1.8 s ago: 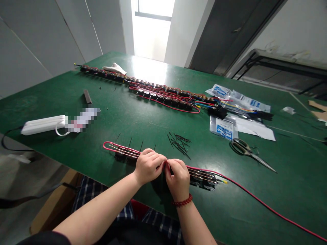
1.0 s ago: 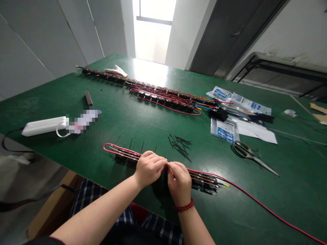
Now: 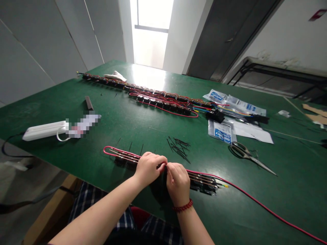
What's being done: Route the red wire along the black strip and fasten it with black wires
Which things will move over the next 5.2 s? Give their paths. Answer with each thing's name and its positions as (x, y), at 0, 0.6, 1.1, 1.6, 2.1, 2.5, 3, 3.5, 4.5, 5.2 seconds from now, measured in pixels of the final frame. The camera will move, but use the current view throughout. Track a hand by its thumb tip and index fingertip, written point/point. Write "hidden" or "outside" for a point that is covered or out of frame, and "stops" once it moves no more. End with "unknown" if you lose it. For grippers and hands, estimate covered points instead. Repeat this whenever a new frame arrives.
left hand: (165, 163)/(165, 164) (165, 164)/(168, 163) (165, 160)/(166, 161) (164, 159)/(164, 160) (164, 158)/(164, 159) (164, 155)/(165, 158) (163, 159)/(164, 160) stops
right hand: (169, 168)/(164, 166) (171, 168)/(170, 161) (169, 169)/(166, 162) (168, 168)/(164, 162) stops

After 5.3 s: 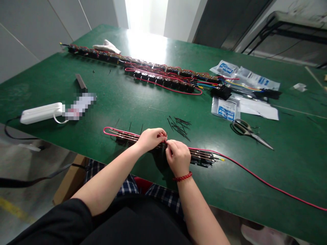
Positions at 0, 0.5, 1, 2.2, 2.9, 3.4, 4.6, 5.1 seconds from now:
short black strip with copper rails: (163, 148) (162, 148) (162, 150) (162, 148) (161, 148) (161, 147) (149, 143) (149, 143)
thin black tie wire: (167, 141) (166, 141) (166, 141) (169, 139) (155, 130) stops
left hand: (165, 137)/(166, 138) (165, 138)/(168, 136) (165, 137)/(166, 138) (166, 142)/(169, 135) (163, 152)/(166, 140) (165, 155)/(165, 140) (163, 153)/(163, 138) (163, 152)/(162, 139)
right hand: (169, 146)/(165, 142) (169, 146)/(165, 142) (169, 146)/(165, 142) (168, 146)/(166, 142) (168, 146)/(165, 141) (176, 155)/(183, 141) (170, 152)/(173, 143) (171, 152)/(172, 143)

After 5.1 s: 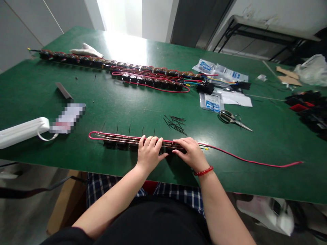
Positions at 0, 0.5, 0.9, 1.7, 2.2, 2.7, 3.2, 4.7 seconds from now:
right hand: (174, 150)/(173, 141) (171, 150)/(170, 140) (169, 149)/(169, 142) (168, 149)/(167, 141) (167, 148)/(167, 142) stops

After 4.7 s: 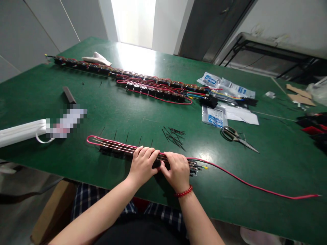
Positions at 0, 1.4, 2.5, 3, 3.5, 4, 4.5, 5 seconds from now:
thin black tie wire: hidden (164, 127) (167, 165) (165, 165) (160, 167) stops
left hand: (158, 162)/(159, 152) (162, 165)/(159, 151) (161, 164)/(159, 150) (158, 174)/(157, 166) (155, 168)/(155, 170) stops
right hand: (163, 161)/(163, 154) (164, 124)/(164, 126) (170, 163)/(169, 165) (170, 162)/(170, 164) (165, 164)/(170, 161) (166, 164)/(166, 160) stops

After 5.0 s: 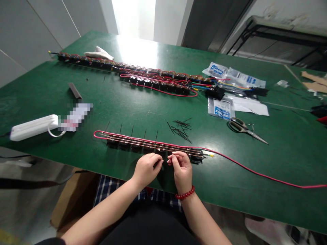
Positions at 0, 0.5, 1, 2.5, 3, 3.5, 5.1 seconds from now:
right hand: (172, 156)/(173, 154) (169, 164)/(169, 163) (172, 162)/(171, 161) (174, 161)/(174, 160) (176, 160)/(176, 159) (175, 160)/(174, 159) (179, 158)/(178, 159)

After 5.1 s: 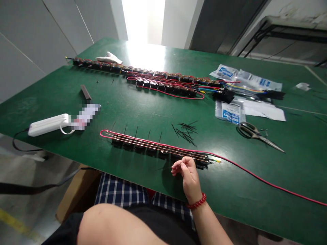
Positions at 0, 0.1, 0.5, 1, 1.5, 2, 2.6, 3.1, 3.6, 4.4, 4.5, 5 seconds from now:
short black strip with copper rails: (158, 150) (158, 150) (158, 150) (160, 150) (157, 150) (155, 151) (157, 152) (155, 155) (157, 154) (153, 152) stops
thin black tie wire: (172, 167) (171, 168) (177, 165) (173, 169) (172, 169) (172, 170) (171, 173) (170, 174) (172, 172) (171, 171) (171, 170) (175, 160)
right hand: (183, 162)/(182, 163) (183, 162)/(182, 163) (182, 162)/(182, 163) (182, 162)/(181, 163) (182, 162)/(181, 164) (178, 165)/(177, 167) (176, 167)/(175, 169) (174, 171)/(174, 172) (174, 169)/(174, 170) (176, 166)/(176, 167) (176, 165)/(177, 166) (180, 163)/(177, 158)

